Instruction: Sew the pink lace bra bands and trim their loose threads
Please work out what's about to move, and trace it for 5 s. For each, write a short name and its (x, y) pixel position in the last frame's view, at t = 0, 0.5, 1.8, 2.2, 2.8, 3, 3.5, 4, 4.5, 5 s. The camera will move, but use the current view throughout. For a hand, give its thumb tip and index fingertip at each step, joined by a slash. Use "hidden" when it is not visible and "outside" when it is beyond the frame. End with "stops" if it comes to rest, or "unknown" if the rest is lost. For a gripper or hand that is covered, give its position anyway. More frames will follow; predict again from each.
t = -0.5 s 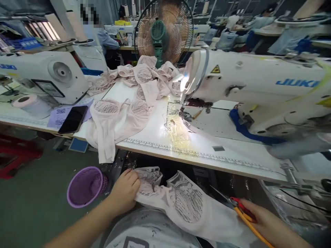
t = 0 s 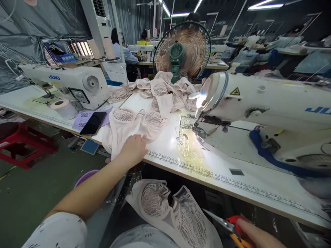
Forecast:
red and yellow scissors: (234, 237) (206, 222) (179, 178) (186, 206) (186, 207) (195, 196) (195, 195) (196, 194) (190, 193) (196, 198)
pink lace bra: (122, 124) (122, 124) (94, 142) (123, 189) (169, 220) (174, 215) (178, 218) (182, 215) (181, 216) (180, 218)
pink lace bra: (150, 125) (161, 130) stops
left hand: (147, 151)/(150, 149) (155, 147)/(159, 146) unknown

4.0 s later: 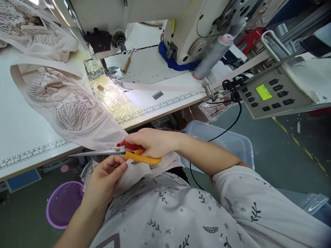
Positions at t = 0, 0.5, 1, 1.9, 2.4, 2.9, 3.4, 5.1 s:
red and yellow scissors: (125, 152) (122, 155) (126, 157) (152, 174) (149, 172) (145, 173) (173, 158) (145, 191)
pink lace bra: (129, 174) (130, 174) (127, 179) (123, 178) (124, 178) (137, 187) (122, 184) (109, 190)
left hand: (128, 163)/(125, 163) (129, 163)/(126, 161) (125, 164)/(125, 164) (123, 163)/(122, 169) (124, 162)/(123, 168) (134, 179)/(130, 177) (116, 178)/(119, 175) (89, 210)/(103, 206)
right hand: (129, 163)/(137, 151) (129, 162)/(132, 154) (132, 161)/(131, 155) (145, 189)/(159, 178) (139, 184)/(155, 177) (135, 201)/(142, 181) (155, 166)/(169, 163) (140, 177)/(137, 178)

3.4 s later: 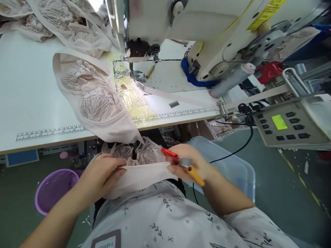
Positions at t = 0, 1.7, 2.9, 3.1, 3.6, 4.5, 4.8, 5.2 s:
red and yellow scissors: (184, 164) (150, 190) (142, 165) (140, 163) (136, 162) (140, 164) (141, 166) (151, 168)
pink lace bra: (137, 176) (120, 180) (129, 178) (127, 179) (126, 178) (131, 183) (130, 182) (128, 177)
left hand: (123, 171)/(126, 169) (97, 195)/(108, 195) (126, 167)/(122, 176) (126, 165)/(120, 173) (128, 164)/(121, 171) (136, 165)/(131, 173) (124, 168)/(126, 172) (84, 167)/(92, 172)
right hand: (166, 167)/(178, 168) (147, 175)/(144, 176) (149, 167)/(150, 166) (148, 165)/(148, 165) (143, 162)/(144, 163) (147, 168)/(141, 165) (145, 169)/(152, 168) (149, 171)/(156, 171)

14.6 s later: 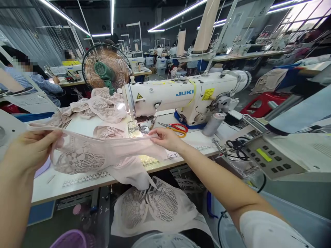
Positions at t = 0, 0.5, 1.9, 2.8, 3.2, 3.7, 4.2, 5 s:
pink lace bra: (89, 153) (69, 159) (12, 175) (124, 144) (129, 146) (126, 147) (115, 142) (116, 149)
left hand: (62, 136)/(59, 130) (31, 137)/(28, 131) outside (112, 118)/(112, 121) (110, 141)/(109, 142) (109, 144)/(107, 142) (104, 137)/(103, 129) (111, 154)/(109, 149)
right hand: (151, 140)/(148, 136) (153, 145)/(153, 146) (129, 169)/(130, 166) (168, 179)/(166, 180) (173, 175)/(167, 178) (165, 175)/(165, 180) (150, 163)/(148, 156) (169, 177)/(174, 183)

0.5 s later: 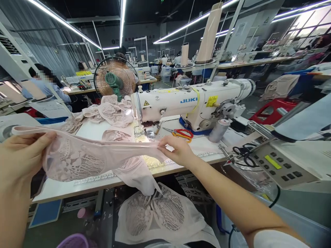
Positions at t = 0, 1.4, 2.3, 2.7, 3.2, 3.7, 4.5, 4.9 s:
pink lace bra: (85, 157) (42, 167) (132, 147) (136, 150) (133, 149) (124, 145) (124, 151) (123, 154)
left hand: (56, 137)/(53, 132) (31, 126)/(24, 125) (121, 123)/(121, 126) (118, 144)/(117, 145) (118, 146)/(116, 145) (114, 140)/(113, 132) (119, 156)/(117, 151) (136, 168)/(136, 157)
right hand: (159, 148)/(159, 149) (137, 170)/(137, 168) (174, 182)/(171, 184) (179, 179)/(173, 182) (171, 178)/(171, 184) (156, 166)/(154, 160) (174, 182)/(180, 188) (178, 188)/(183, 195)

